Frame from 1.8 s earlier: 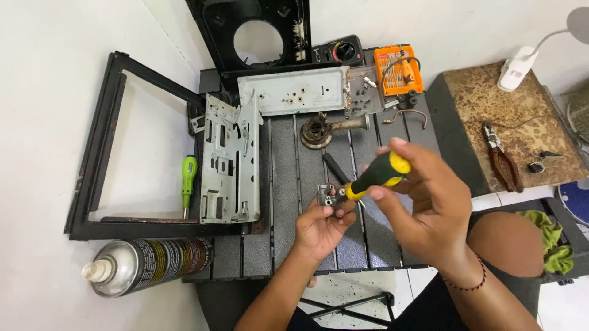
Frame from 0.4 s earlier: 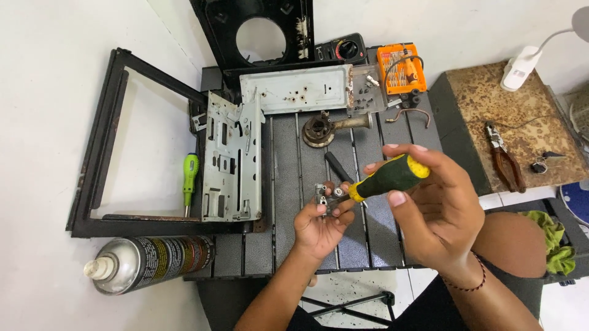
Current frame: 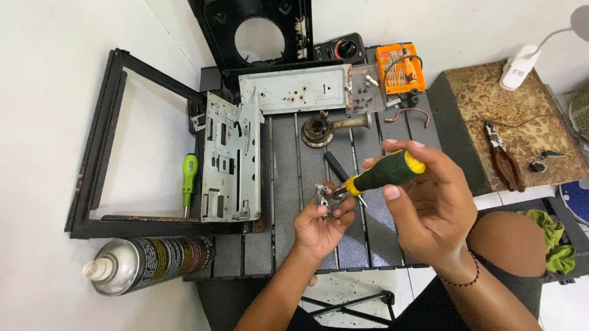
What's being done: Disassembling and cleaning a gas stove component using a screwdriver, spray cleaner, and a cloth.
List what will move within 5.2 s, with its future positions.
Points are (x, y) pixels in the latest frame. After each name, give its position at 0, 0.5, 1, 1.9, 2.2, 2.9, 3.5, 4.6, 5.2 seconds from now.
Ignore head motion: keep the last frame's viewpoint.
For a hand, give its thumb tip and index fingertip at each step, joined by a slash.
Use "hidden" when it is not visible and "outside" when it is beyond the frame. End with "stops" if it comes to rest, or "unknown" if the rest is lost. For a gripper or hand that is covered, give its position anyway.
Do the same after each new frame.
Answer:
green and yellow screwdriver: (375, 177) (372, 176) (369, 178) (357, 192) (349, 200) (377, 172) (377, 168) (379, 190) (351, 179)
left hand: (327, 210)/(328, 193) (327, 209)/(328, 193) (327, 209)/(327, 194) (330, 203)/(328, 191) (328, 200)/(325, 186) (331, 211)/(325, 195) (328, 212)/(324, 197) (321, 211)/(318, 195) (318, 208)/(316, 191)
right hand: (391, 190)/(408, 152) (391, 189)/(408, 153) (390, 191)/(406, 154) (354, 207)/(386, 177) (344, 217)/(376, 188) (399, 175)/(414, 135) (386, 169)/(408, 126) (371, 175)/(371, 146) (328, 221)/(323, 202)

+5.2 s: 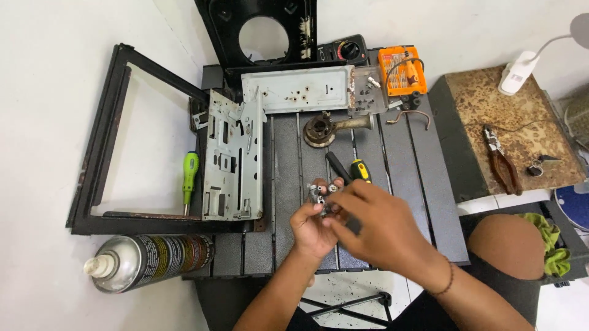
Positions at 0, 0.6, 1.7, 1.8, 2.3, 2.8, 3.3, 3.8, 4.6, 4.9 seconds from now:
left hand: (321, 208)/(319, 192) (304, 202)/(317, 195) (300, 199)/(319, 193) (300, 199)/(319, 194) (299, 197)/(315, 192) (297, 196)/(315, 193) (298, 196)/(315, 194) (299, 197)/(315, 195) (303, 196)/(317, 194) (306, 197)/(316, 195)
right hand: (331, 221)/(327, 202) (321, 217)/(324, 205) (321, 212)/(323, 206) (322, 212)/(324, 206) (340, 197)/(342, 192) (404, 144)/(407, 142) (421, 141)/(425, 140) (425, 143)/(430, 142) (386, 171)/(379, 165) (332, 214)/(328, 204)

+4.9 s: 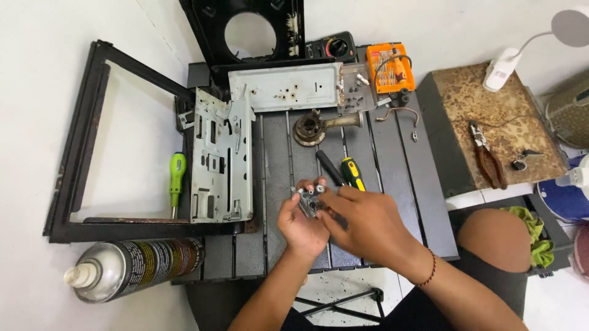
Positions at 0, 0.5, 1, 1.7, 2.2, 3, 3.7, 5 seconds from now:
small dark valve insert: hidden hidden hidden hidden hidden (332, 192) (438, 136) (421, 132)
left hand: (297, 196)/(307, 193) (296, 196)/(309, 192) (295, 196)/(308, 191) (303, 188)/(312, 192) (305, 186)/(313, 194) (297, 182)/(308, 189) (300, 184)/(310, 191) (302, 184)/(312, 189)
right hand: (323, 212)/(319, 203) (315, 211)/(314, 209) (317, 210)/(317, 208) (317, 213)/(312, 206) (320, 213)/(318, 208) (336, 187)/(337, 187) (436, 137)/(435, 135) (426, 136)/(421, 128)

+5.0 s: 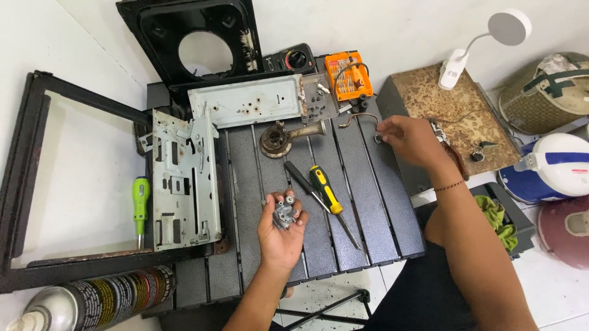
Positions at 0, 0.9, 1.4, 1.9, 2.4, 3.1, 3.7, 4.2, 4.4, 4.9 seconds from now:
gray metal gas valve body: (283, 213) (284, 214) (284, 214) (284, 215) (284, 214) (284, 214) (286, 214) (287, 214) (288, 214) (297, 209)
left hand: (269, 196)/(280, 200) (270, 197)/(280, 200) (270, 197)/(280, 200) (270, 198)/(280, 201) (270, 197)/(281, 201) (269, 198)/(280, 201) (271, 198)/(280, 202) (273, 200)/(283, 200) (273, 199)/(284, 198) (298, 214)/(302, 193)
right hand: (384, 137)/(379, 130) (387, 138)/(378, 129) (382, 146)/(377, 128) (379, 145)/(381, 128) (376, 142)/(379, 127) (378, 142)/(379, 125) (373, 136)/(378, 123) (327, 177)/(325, 173) (300, 208)/(294, 202) (313, 197)/(307, 195)

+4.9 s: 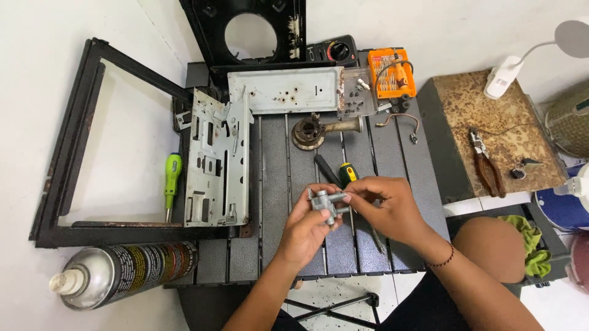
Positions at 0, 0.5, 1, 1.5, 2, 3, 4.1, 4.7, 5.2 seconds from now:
gray metal gas valve body: (326, 205) (320, 197) (320, 198) (317, 199) (310, 208) (297, 192) (299, 199) (282, 188) (276, 192)
carb cleaner spray can: (130, 269) (130, 269) (130, 269) (130, 269) (130, 269) (130, 269) (111, 286) (483, 233) (467, 246)
left hand: (326, 210)/(331, 190) (307, 191)/(329, 188) (311, 195)/(324, 185) (308, 197)/(320, 186) (297, 202)/(313, 200) (284, 190)/(303, 184) (287, 200)/(303, 190) (272, 191)/(285, 182) (266, 192)/(277, 185)
right hand: (344, 195)/(339, 193) (340, 195)/(336, 185) (330, 208)/(327, 202) (342, 198)/(334, 207) (326, 225)/(322, 222) (309, 243)/(303, 246) (110, 324)/(109, 262) (549, 248)/(513, 200) (514, 255)/(478, 201)

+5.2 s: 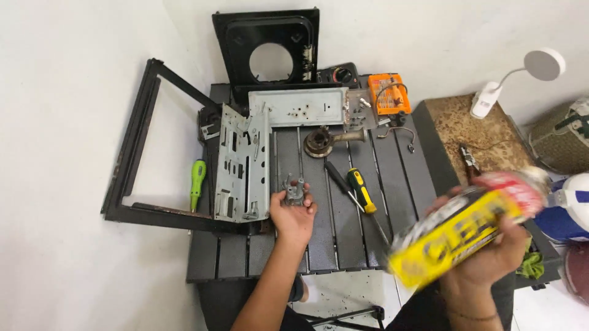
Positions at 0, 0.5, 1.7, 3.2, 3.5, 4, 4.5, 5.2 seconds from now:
gray metal gas valve body: (294, 192) (311, 187) (314, 186) (323, 185) (323, 185) (315, 189) (319, 191) (318, 184)
carb cleaner spray can: (467, 228) (385, 201) (368, 240) (364, 249) (365, 250) (400, 234) (438, 196) (199, 275)
left hand: (286, 193)/(296, 186) (305, 186)/(310, 181) (305, 184)/(320, 177) (318, 187)/(325, 173) (319, 187)/(326, 174) (306, 186)/(321, 180) (309, 188)/(325, 184) (292, 177)/(321, 173)
right hand: (504, 222)/(474, 186) (406, 179)/(381, 157) (376, 224)/(381, 167) (336, 230)/(337, 181) (335, 231)/(337, 183) (383, 214)/(390, 160) (431, 186)/(478, 136) (186, 316)/(192, 239)

